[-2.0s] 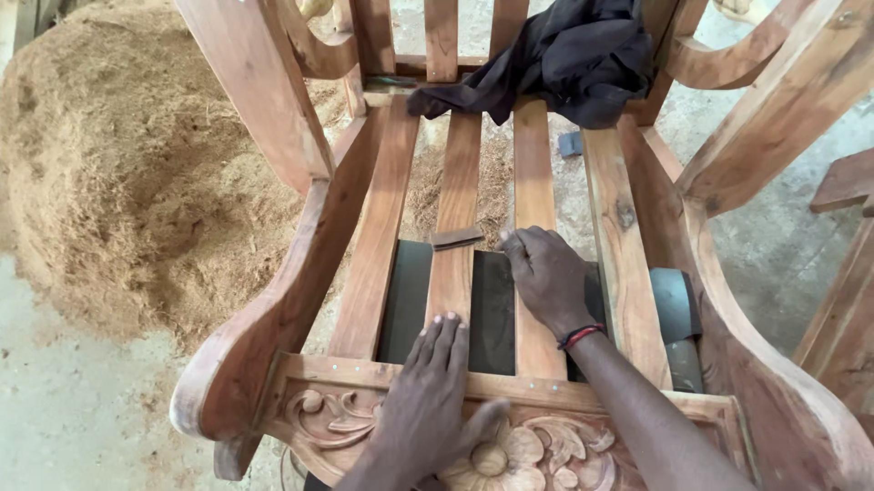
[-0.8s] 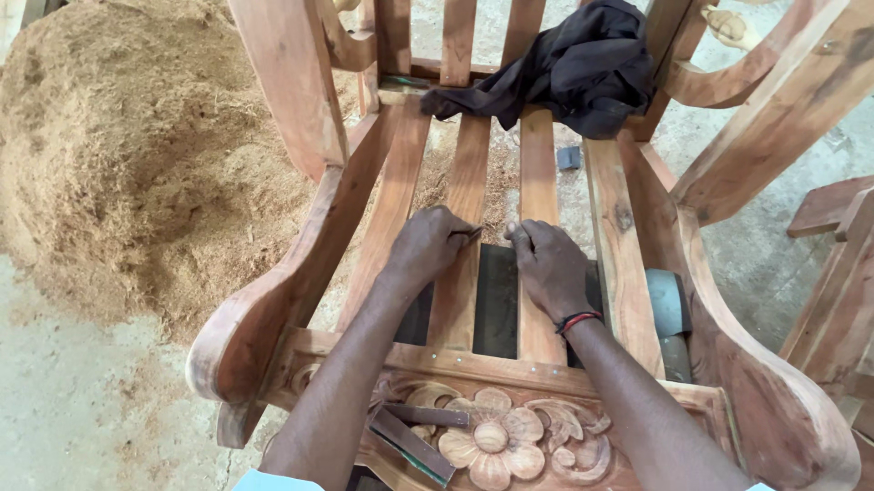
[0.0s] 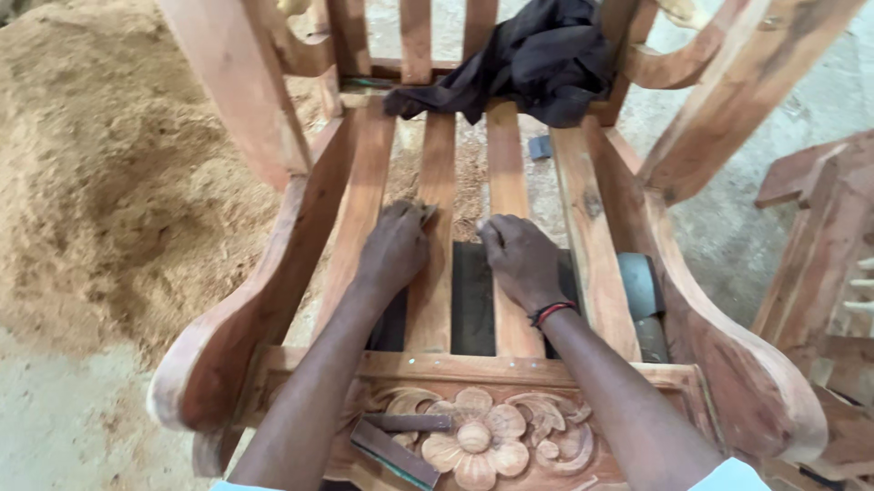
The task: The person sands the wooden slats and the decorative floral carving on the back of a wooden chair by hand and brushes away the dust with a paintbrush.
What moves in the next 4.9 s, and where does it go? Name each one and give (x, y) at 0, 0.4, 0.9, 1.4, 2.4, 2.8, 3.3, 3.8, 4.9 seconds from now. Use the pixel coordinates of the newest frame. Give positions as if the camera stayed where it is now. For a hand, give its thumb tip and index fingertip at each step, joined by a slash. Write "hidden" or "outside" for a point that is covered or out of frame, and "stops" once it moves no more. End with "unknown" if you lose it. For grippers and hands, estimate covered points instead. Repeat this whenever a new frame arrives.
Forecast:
small folded sandpaper piece: (425, 213) (447, 223) (427, 247) (434, 260) (434, 306) (415, 309) (434, 248) (444, 261) (434, 262)
left hand: (426, 226)/(424, 214) (433, 244)/(448, 226) (420, 271)/(429, 248) (429, 287)/(435, 264) (431, 329)/(450, 291) (422, 326)/(439, 292) (431, 298)/(444, 258) (442, 311)/(455, 265) (430, 299)/(452, 265)
right hand: (483, 224)/(488, 232) (485, 218)/(494, 232) (486, 219)/(496, 237) (486, 217)/(496, 235) (490, 217)/(499, 231) (482, 267)/(509, 210) (492, 258)/(515, 212) (499, 249)/(517, 206) (503, 245)/(522, 204)

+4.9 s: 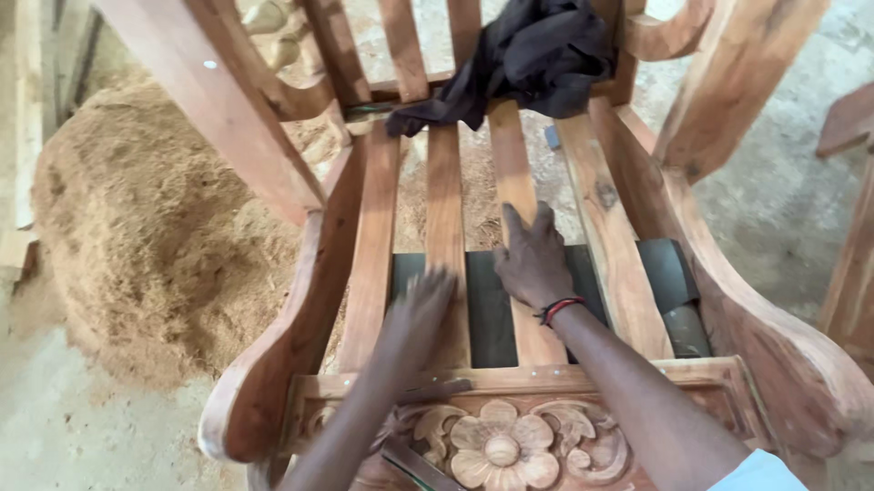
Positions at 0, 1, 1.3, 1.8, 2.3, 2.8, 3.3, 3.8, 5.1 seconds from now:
small folded sandpaper piece: (432, 280) hidden hidden hidden (434, 418) (345, 346) (427, 331) (435, 317) hidden
long folded brown sandpaper strip: (434, 390) (436, 346) (440, 359) (548, 487) (537, 484) stops
left hand: (435, 316)/(450, 278) (430, 319)/(418, 308) (438, 400)/(432, 385) outside (428, 396)/(436, 404) (349, 344)/(345, 321) (426, 344)/(429, 325) (422, 356)/(437, 316) (441, 291)/(450, 253)
right hand: (499, 249)/(511, 203) (494, 248)/(502, 202) (493, 249)/(501, 202) (486, 246)/(495, 201) stops

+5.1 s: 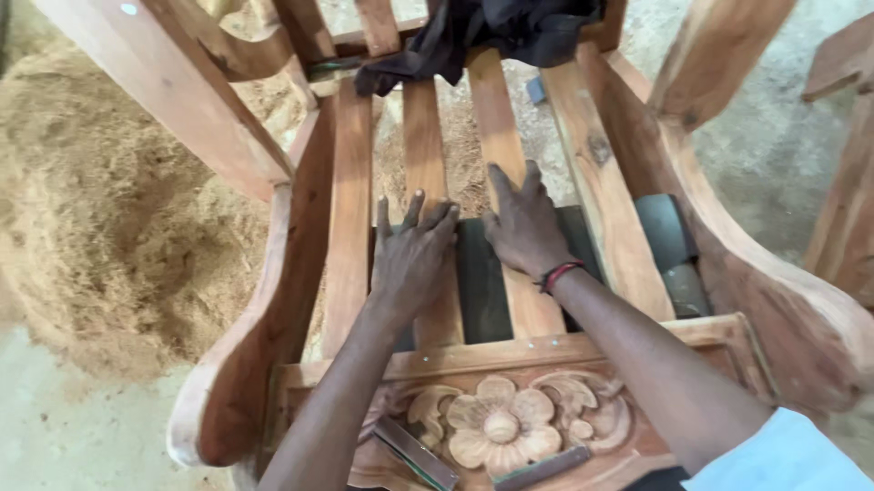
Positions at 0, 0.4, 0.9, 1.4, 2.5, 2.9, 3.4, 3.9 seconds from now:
left hand: (440, 259)/(449, 218) (437, 255)/(446, 212) (440, 269)/(445, 231) (442, 325)/(453, 279) (441, 269)/(458, 228) (437, 289)/(453, 245) (437, 323)/(447, 277) (432, 320)/(439, 275)

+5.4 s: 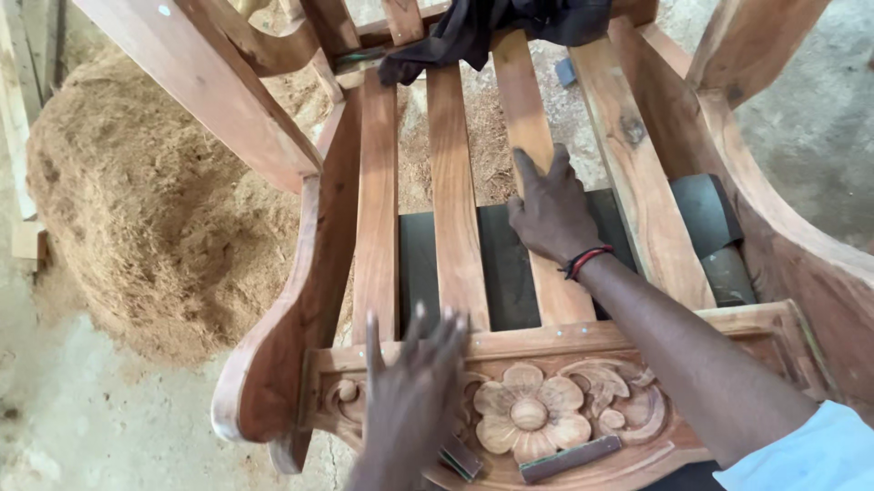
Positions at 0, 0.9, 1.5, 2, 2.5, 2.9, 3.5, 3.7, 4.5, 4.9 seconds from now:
left hand: (459, 350)/(461, 306) (460, 297)/(465, 257) (465, 346)/(478, 297) (449, 342)/(458, 292) (324, 350)/(306, 307) (310, 350)/(287, 308) (431, 301)/(427, 258) (433, 308)/(436, 259) (372, 345)/(373, 297) (440, 313)/(443, 266)

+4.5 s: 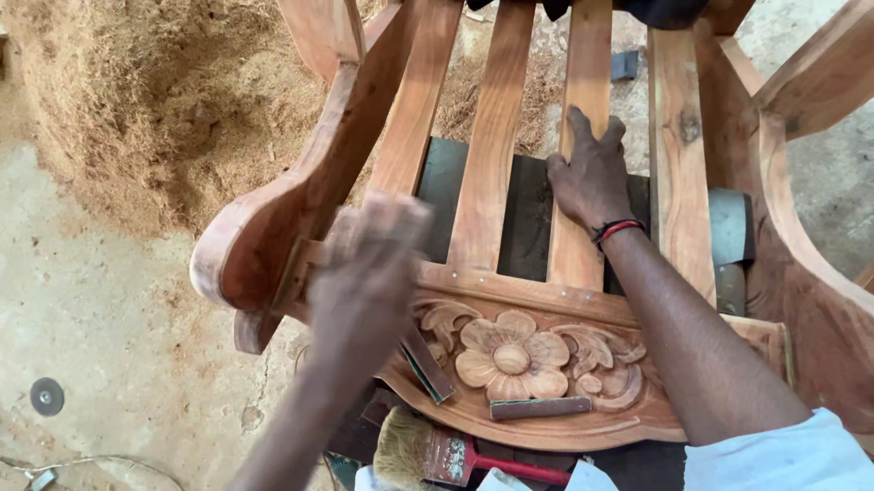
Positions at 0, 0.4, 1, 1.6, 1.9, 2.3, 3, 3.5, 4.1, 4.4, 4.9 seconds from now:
left hand: (392, 260)/(412, 209) (466, 250)/(482, 204) (481, 244)/(494, 200) (476, 248)/(486, 212) (471, 269)/(486, 227) (474, 260)/(486, 222) (487, 290)/(506, 248) (505, 245)/(525, 205) (493, 261)/(515, 227) (499, 220)/(519, 181) (499, 220)/(514, 186)
right hand: (557, 159)/(579, 108) (557, 160)/(579, 107) (565, 164)/(591, 112) (560, 166)/(587, 113) (565, 159)/(592, 106) (566, 154)/(594, 102) (560, 166)/(585, 113) (564, 167)/(590, 116) (562, 164)/(587, 111) (558, 153)/(585, 102) (560, 143)/(585, 90)

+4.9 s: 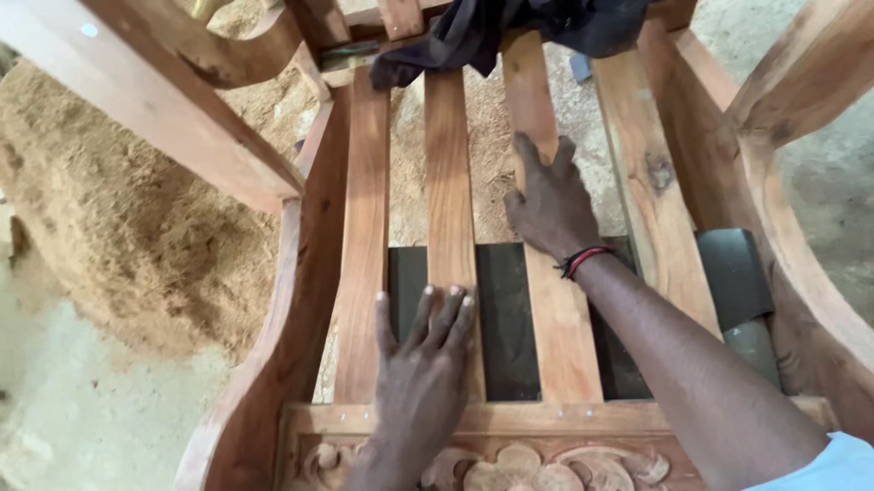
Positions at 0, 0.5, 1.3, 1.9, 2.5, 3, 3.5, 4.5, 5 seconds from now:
left hand: (461, 321)/(468, 279) (464, 287)/(469, 239) (460, 268)/(462, 227) (448, 276)/(456, 233) (447, 320)/(458, 275) (445, 329)/(453, 284) (438, 288)/(445, 241) (452, 138)/(463, 112) (433, 142)/(439, 122)

